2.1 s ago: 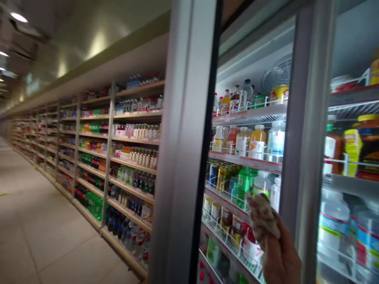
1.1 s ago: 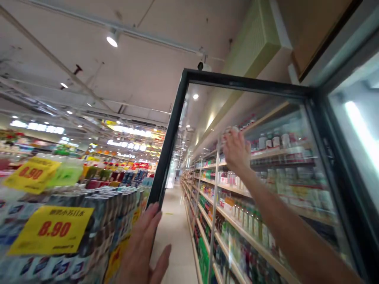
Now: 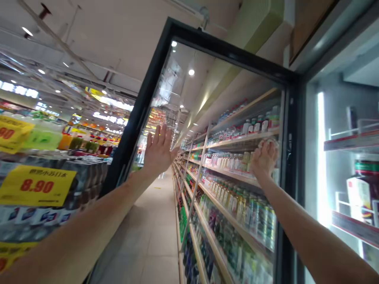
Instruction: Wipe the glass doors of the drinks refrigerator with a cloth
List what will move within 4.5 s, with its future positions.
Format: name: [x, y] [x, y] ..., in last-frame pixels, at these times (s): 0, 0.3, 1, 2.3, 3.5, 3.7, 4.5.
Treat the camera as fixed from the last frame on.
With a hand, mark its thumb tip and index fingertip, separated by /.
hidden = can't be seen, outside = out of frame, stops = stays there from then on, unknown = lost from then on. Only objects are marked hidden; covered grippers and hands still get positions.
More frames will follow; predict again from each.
crumpled grey-white cloth: [268, 150] [264, 161] [235, 138] [209, 150] [187, 145] [174, 142] [177, 128]
black-framed glass refrigerator door: [204, 181] [205, 186] [210, 181] [218, 192] [217, 189] [218, 192] [211, 193]
left hand: [178, 146]/[171, 130] [181, 146]/[173, 126] [183, 148]/[176, 125] [183, 158]/[184, 139] [191, 154]/[191, 139] [187, 159]/[187, 144] [192, 143]/[191, 129]
right hand: [257, 149]/[263, 141] [258, 164]/[260, 152] [228, 150]/[229, 136] [200, 162]/[201, 143] [215, 171]/[224, 156] [214, 174]/[223, 158] [214, 178]/[222, 162]

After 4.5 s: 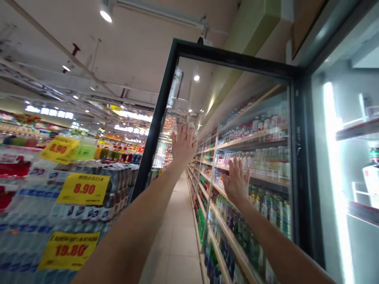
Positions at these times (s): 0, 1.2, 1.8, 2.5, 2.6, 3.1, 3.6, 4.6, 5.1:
crumpled grey-white cloth: [188, 133] [201, 167] [192, 169] [210, 170] [204, 165] [205, 171] [225, 179] [215, 174] [230, 181]
black-framed glass refrigerator door: [222, 185] [221, 184] [220, 187] [216, 186] [215, 184] [210, 181] [207, 179] [206, 176] [207, 175]
left hand: [202, 143]/[200, 132] [200, 171]/[201, 157] [195, 177]/[196, 163] [214, 182]/[219, 170] [213, 180]/[217, 166] [196, 187]/[192, 165] [194, 187]/[192, 167] stops
right hand: [224, 172]/[230, 158] [224, 173]/[229, 159] [226, 174]/[230, 159] [227, 174]/[231, 159] [227, 174]/[231, 159] [200, 179]/[203, 165] [231, 186]/[233, 171] [212, 181]/[215, 166] [222, 188]/[226, 174]

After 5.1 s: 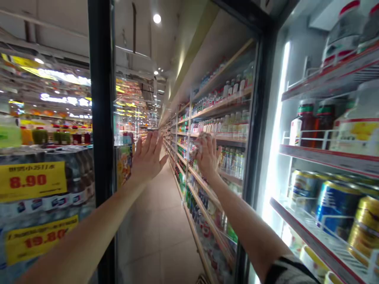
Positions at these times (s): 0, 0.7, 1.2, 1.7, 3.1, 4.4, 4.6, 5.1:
crumpled grey-white cloth: [203, 145] [182, 146] [220, 146] [229, 145] [192, 140] [219, 143] [210, 144] [182, 149]
black-framed glass refrigerator door: [181, 142] [186, 146] [184, 144] [183, 146] [187, 147] [183, 148] [185, 145] [185, 144]
right hand: [196, 152]/[199, 139] [185, 154]/[182, 142] [215, 152]/[216, 142] [222, 144]/[225, 133] [191, 147]/[188, 135] [216, 147]/[216, 135] [204, 150]/[202, 138] [183, 156]/[180, 144]

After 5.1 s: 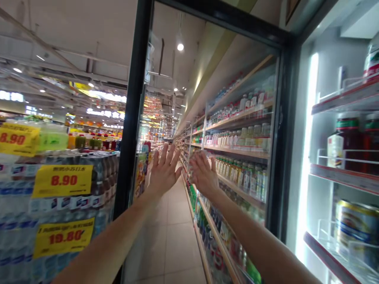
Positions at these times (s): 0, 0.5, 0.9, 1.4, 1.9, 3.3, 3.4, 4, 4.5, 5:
crumpled grey-white cloth: [198, 163] [210, 162] [204, 161] [198, 159] [198, 166] [228, 168] [213, 175] [246, 171] [212, 175] [235, 177]
left hand: [182, 167]/[182, 151] [183, 168]/[182, 151] [184, 169]/[182, 151] [184, 169]/[182, 152] [185, 169]/[182, 152] [187, 171]/[186, 153] [187, 171]/[186, 153] [186, 170]/[186, 153] [187, 173]/[186, 155] [190, 190]/[190, 173]
right hand: [199, 171]/[196, 158] [203, 169]/[203, 154] [201, 167]/[200, 153] [193, 167]/[190, 155] [197, 172]/[195, 159] [222, 174]/[224, 160] [214, 178]/[212, 165] [234, 176]/[238, 163] [214, 179]/[213, 165] [227, 182]/[230, 169]

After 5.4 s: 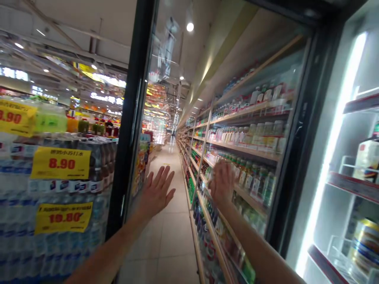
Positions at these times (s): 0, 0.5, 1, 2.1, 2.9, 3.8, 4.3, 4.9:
crumpled grey-white cloth: [220, 174] [174, 137] [173, 91] [254, 106] [222, 128] [227, 126] [207, 133] [153, 95]
black-framed glass refrigerator door: [210, 154] [213, 145] [216, 144] [210, 151] [213, 162] [218, 157] [218, 158] [216, 152]
left hand: [175, 188]/[175, 172] [163, 141]/[158, 121] [160, 141]/[156, 122] [183, 120]/[183, 99] [184, 134]/[180, 113] [185, 135]/[180, 114] [186, 134]/[183, 114] [175, 112]/[177, 98]
right hand: [215, 179]/[215, 166] [177, 147]/[166, 133] [170, 108]/[162, 92] [249, 108]/[250, 97] [226, 128]/[226, 114] [218, 134]/[218, 119] [203, 140]/[208, 117] [225, 138]/[235, 123]

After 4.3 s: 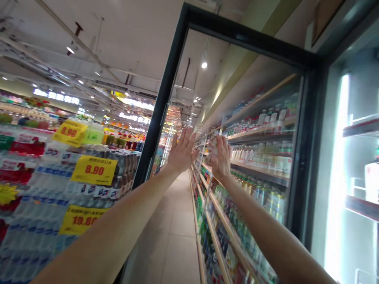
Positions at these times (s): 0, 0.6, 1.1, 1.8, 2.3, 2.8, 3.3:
crumpled grey-white cloth: [216, 148] [177, 121] [183, 132] [184, 140] [192, 158] [202, 161] [208, 142]
left hand: [199, 149]/[197, 133] [191, 132]/[193, 122] [195, 147]/[196, 135] [193, 157]/[198, 146] [189, 166]/[197, 156] [198, 171]/[207, 164] [213, 162]/[220, 153]
right hand: [213, 154]/[216, 136] [231, 153]/[239, 141] [231, 154]/[238, 142] [229, 154]/[236, 142] [229, 154]/[235, 143] [230, 154]/[236, 143] [233, 159]/[235, 146]

